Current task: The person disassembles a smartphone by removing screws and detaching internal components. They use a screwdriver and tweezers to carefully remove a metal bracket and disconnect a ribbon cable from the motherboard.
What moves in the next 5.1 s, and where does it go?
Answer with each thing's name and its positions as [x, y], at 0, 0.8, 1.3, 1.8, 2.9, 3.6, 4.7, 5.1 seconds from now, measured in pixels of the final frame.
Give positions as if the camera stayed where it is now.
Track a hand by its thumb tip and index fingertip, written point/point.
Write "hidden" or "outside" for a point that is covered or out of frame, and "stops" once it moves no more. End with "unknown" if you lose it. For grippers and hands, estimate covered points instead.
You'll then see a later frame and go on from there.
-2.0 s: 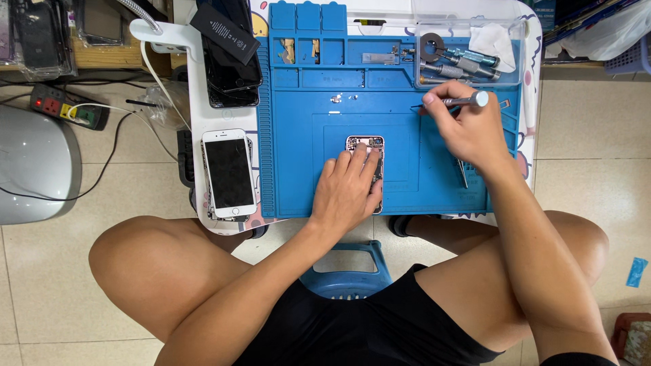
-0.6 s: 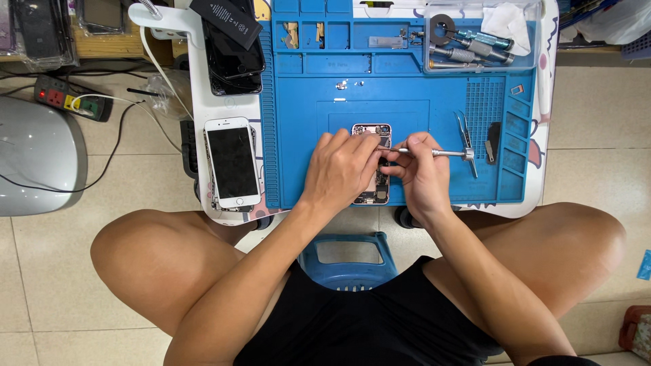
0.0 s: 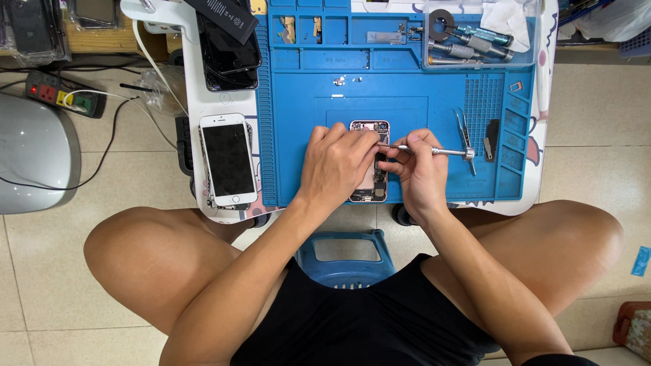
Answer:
silver precision screwdriver: [428, 149] [428, 150] [426, 149] [426, 148] [458, 120] [414, 119] [402, 123] [399, 120]
left hand: [377, 145]/[374, 145] [377, 146]/[375, 145] [377, 145]/[374, 146] [375, 145]/[372, 146] [397, 183]/[381, 139] stops
right hand: [414, 135]/[409, 143] [413, 136]/[408, 143] [411, 135]/[407, 143] [409, 134]/[405, 143] [432, 101]/[431, 119] [387, 114]/[394, 120] [378, 123]/[379, 114] [381, 121]/[407, 93]

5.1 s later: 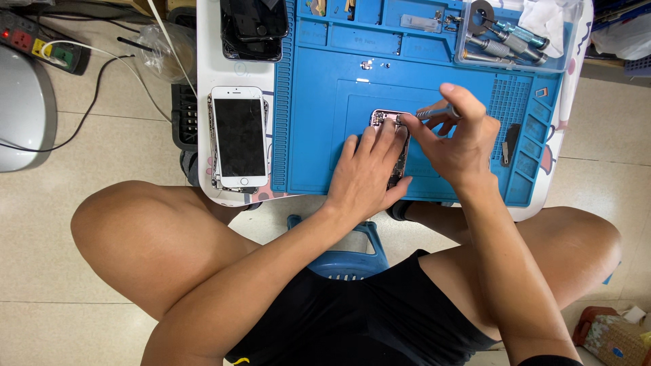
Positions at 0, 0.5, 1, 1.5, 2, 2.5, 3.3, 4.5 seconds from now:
right hand: [409, 113]/[448, 85] [426, 102]/[433, 89] [423, 95]/[423, 98] [438, 100]/[430, 95] [427, 91]/[426, 97] [422, 94]/[427, 92] [416, 94]/[427, 95] [423, 94]/[426, 98]

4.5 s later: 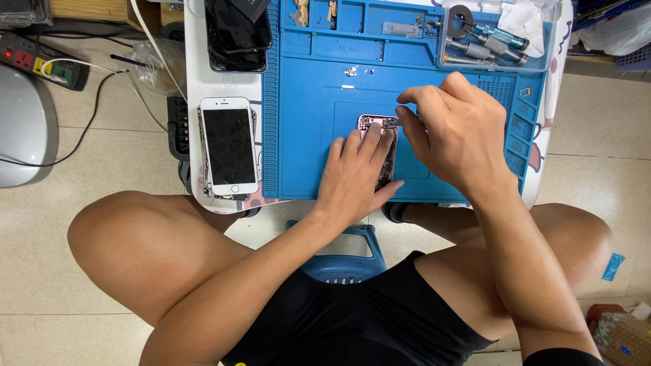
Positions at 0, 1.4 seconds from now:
silver precision screwdriver: [414, 117] [437, 116]
right hand: [404, 98]/[408, 101] [435, 101]/[440, 97]

